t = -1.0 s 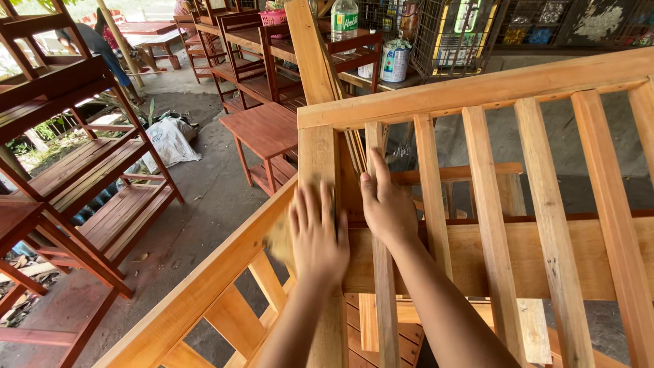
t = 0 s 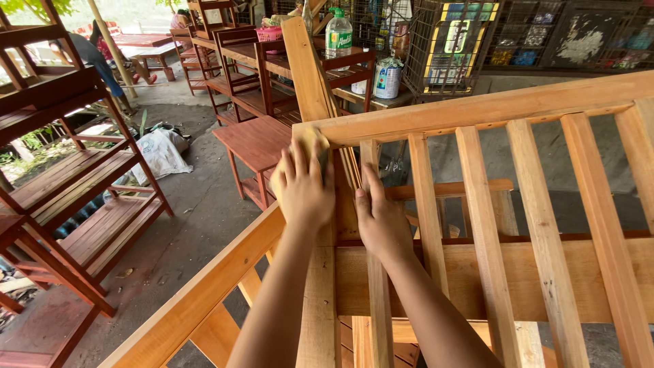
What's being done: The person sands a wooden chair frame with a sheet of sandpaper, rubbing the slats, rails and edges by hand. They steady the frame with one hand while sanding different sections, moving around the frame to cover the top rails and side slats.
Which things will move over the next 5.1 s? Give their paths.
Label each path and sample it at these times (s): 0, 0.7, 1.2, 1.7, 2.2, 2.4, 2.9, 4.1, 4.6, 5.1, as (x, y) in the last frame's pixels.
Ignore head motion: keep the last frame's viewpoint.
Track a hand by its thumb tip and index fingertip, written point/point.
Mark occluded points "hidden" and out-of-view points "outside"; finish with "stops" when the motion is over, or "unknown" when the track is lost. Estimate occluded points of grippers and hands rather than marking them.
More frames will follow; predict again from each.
tan sandpaper sheet: (292, 167) (287, 164) (287, 223) (288, 209) (288, 152) (289, 229) (296, 186) (294, 226) (293, 225) (302, 223)
left hand: (331, 165)/(316, 137) (333, 151)/(316, 125) (340, 211)/(323, 178) (337, 204)/(322, 170) (331, 141)/(319, 115) (336, 237)/(330, 201) (341, 189)/(333, 159) (335, 234)/(331, 203) (337, 232)/(331, 204) (340, 250)/(339, 227)
right hand: (359, 190)/(368, 162) (358, 189)/(368, 159) (358, 192)/(373, 165) (355, 198)/(376, 168) (343, 197)/(370, 161) (346, 193)/(371, 159) (351, 191)/(375, 158) (344, 187)/(365, 160) (341, 187)/(362, 159) (349, 186)/(367, 160)

